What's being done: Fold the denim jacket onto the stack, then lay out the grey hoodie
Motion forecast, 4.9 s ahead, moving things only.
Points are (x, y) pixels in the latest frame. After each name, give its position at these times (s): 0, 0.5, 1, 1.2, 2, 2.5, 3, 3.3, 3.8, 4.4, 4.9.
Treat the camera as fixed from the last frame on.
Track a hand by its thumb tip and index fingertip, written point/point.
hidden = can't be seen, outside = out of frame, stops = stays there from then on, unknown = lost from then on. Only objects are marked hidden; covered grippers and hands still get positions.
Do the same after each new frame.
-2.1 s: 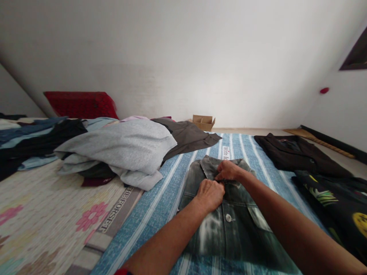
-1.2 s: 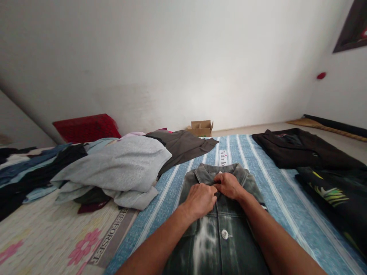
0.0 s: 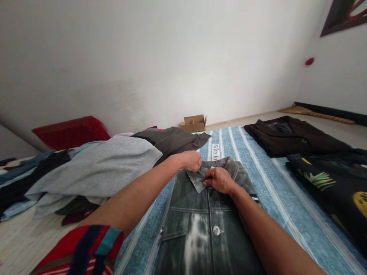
left hand: (194, 169)/(196, 172) (198, 176)/(197, 174) (200, 175)/(194, 172) (202, 175)/(194, 171) (201, 170)/(198, 171) (199, 163)/(198, 167) (200, 177)/(201, 180) (212, 192)/(207, 186) (218, 203)/(217, 196) (218, 212)/(220, 211) (221, 226)/(220, 212)
right hand: (206, 183)/(210, 186) (206, 183)/(210, 185) (206, 183)/(211, 185) (206, 183)/(211, 185) (204, 179)/(211, 184) (219, 172)/(216, 174) (223, 188)/(222, 189) (225, 197)/(222, 193) (226, 207)/(223, 198) (229, 225)/(223, 222) (230, 227)/(223, 221)

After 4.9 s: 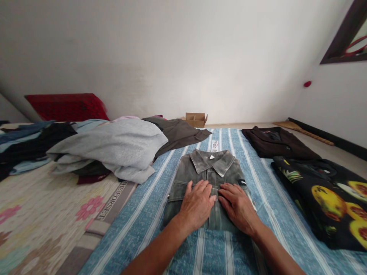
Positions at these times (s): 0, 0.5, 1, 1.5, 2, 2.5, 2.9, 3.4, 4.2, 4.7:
left hand: (215, 196)/(214, 188) (211, 197)/(212, 188) (211, 200)/(215, 200) (214, 198)/(214, 203) (212, 199)/(215, 206) (213, 200)/(216, 205) (212, 199)/(214, 202) (204, 190)/(208, 191) (186, 160)/(192, 159) (188, 159)/(190, 159)

